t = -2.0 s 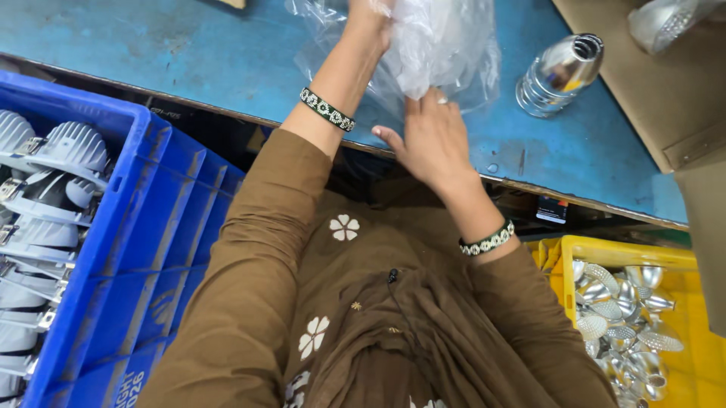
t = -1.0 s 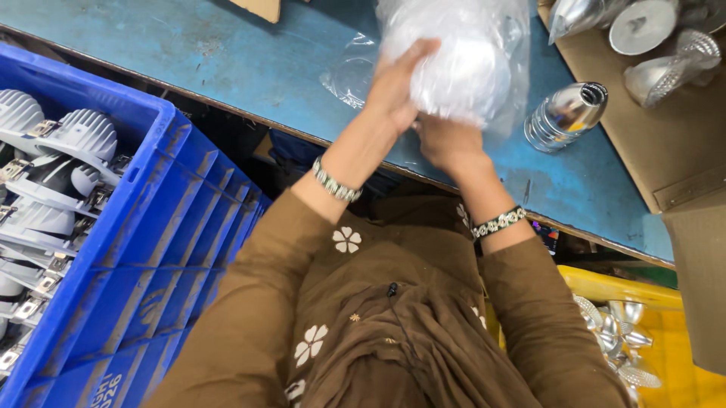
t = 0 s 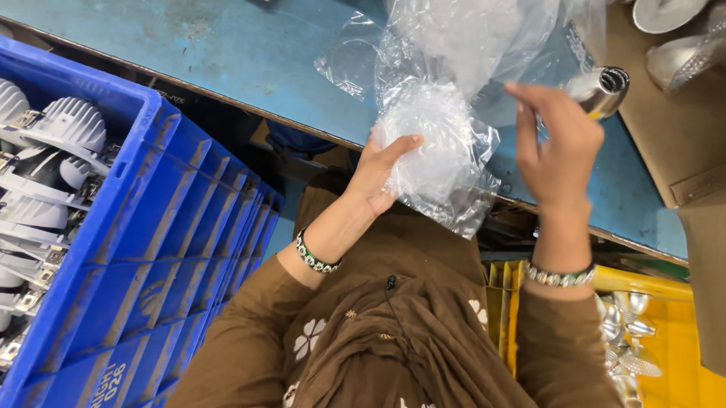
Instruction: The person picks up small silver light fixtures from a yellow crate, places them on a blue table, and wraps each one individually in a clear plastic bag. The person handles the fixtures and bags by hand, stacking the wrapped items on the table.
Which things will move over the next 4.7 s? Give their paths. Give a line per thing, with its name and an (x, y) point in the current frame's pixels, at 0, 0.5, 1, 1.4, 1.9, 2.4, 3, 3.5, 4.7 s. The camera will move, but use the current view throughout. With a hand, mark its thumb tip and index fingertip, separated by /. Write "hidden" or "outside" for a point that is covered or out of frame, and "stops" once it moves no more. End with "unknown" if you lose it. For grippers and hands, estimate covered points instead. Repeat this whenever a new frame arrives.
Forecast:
large clear plastic bag: (488, 45) (485, 61) (548, 78) stops
bundle of clear plastic packets: (431, 150) (421, 202) (423, 196) (444, 149) (465, 71) (454, 108) (447, 75) (447, 88) (447, 88)
bunch of small clear plastic bags: hidden hidden hidden hidden hidden (540, 115) (542, 119) (519, 122) (504, 135)
left hand: (418, 139)/(411, 110) (400, 188)/(404, 155) (407, 182)/(403, 148) (441, 154)/(422, 121) (464, 82)/(435, 44) (455, 105)/(419, 45) (478, 129)/(495, 96) (493, 142)/(491, 119) (464, 139)/(470, 133)
right hand: (520, 102)/(512, 87) (472, 112)/(462, 114) (469, 96)/(469, 77) (440, 215)/(465, 169) (451, 140)/(481, 88) (524, 118)/(527, 109) (564, 116)/(550, 110) (528, 126)/(538, 120) (542, 134)/(546, 130)

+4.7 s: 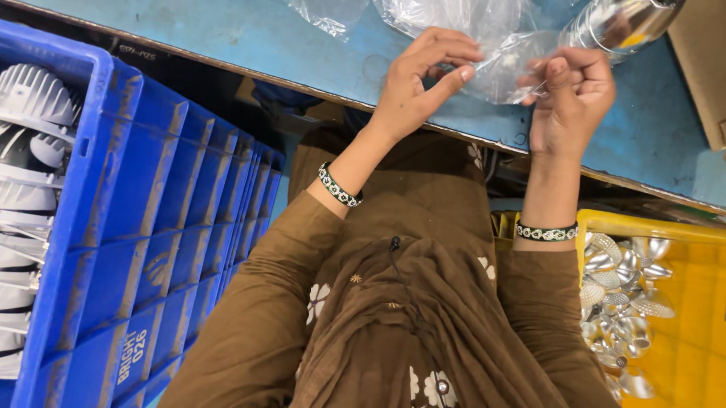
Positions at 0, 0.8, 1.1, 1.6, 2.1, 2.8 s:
bunch of small clear plastic bags: (510, 68) (504, 80) (543, 110) (531, 113) (527, 117) (542, 125)
right hand: (556, 63)/(560, 57) (567, 60)/(579, 59) (571, 59)/(592, 58) (553, 56)/(568, 55) (521, 73)/(545, 53) (571, 66)/(567, 67)

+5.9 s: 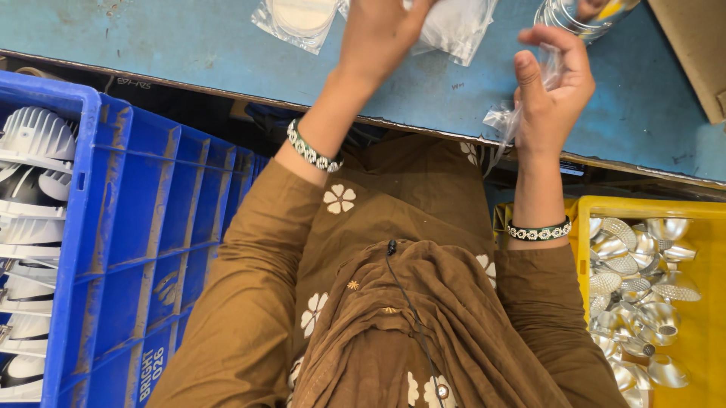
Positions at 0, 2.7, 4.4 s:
bunch of small clear plastic bags: (522, 102) (499, 104) (514, 91)
right hand: (520, 58)/(538, 41) (508, 61)/(508, 62) (532, 51)/(537, 69)

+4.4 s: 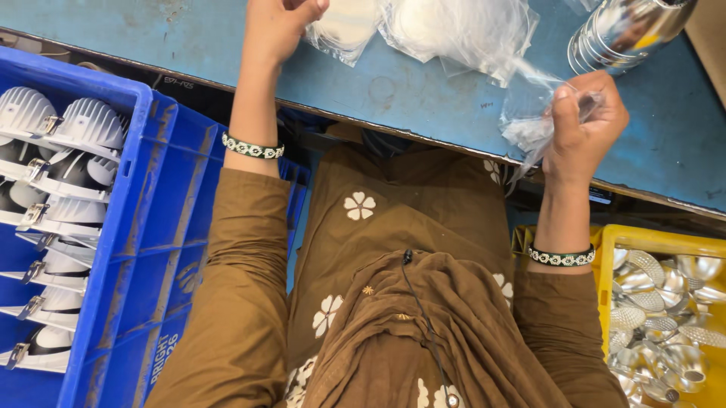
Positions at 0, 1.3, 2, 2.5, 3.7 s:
bunch of small clear plastic bags: (542, 122) (542, 133) (546, 130) (536, 128) (541, 137)
left hand: outside/(312, 3) (466, 14)/(445, 12) (455, 85)/(453, 74) (465, 87)/(472, 49) unknown
right hand: (562, 88)/(566, 104) (533, 93)/(541, 84) (552, 91)/(559, 93) (550, 97)/(553, 95) (574, 101)/(579, 94)

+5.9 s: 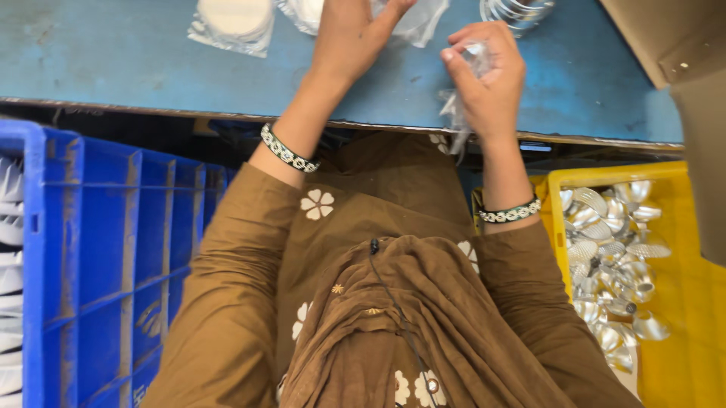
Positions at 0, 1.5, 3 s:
right hand: (448, 53)/(459, 50) (466, 62)/(474, 61) (486, 53)/(497, 61)

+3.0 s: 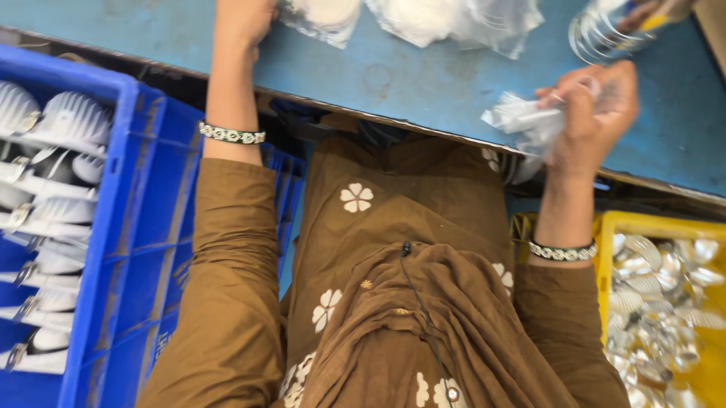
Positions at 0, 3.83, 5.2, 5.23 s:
bunch of small clear plastic bags: (533, 122) (540, 119) (552, 124) (552, 125)
left hand: outside/(274, 1) outside (458, 19)/(449, 8) (455, 18)/(439, 2)
right hand: (577, 80)/(587, 89) (535, 79)/(547, 73) (565, 72)/(575, 71) (566, 72)/(576, 71)

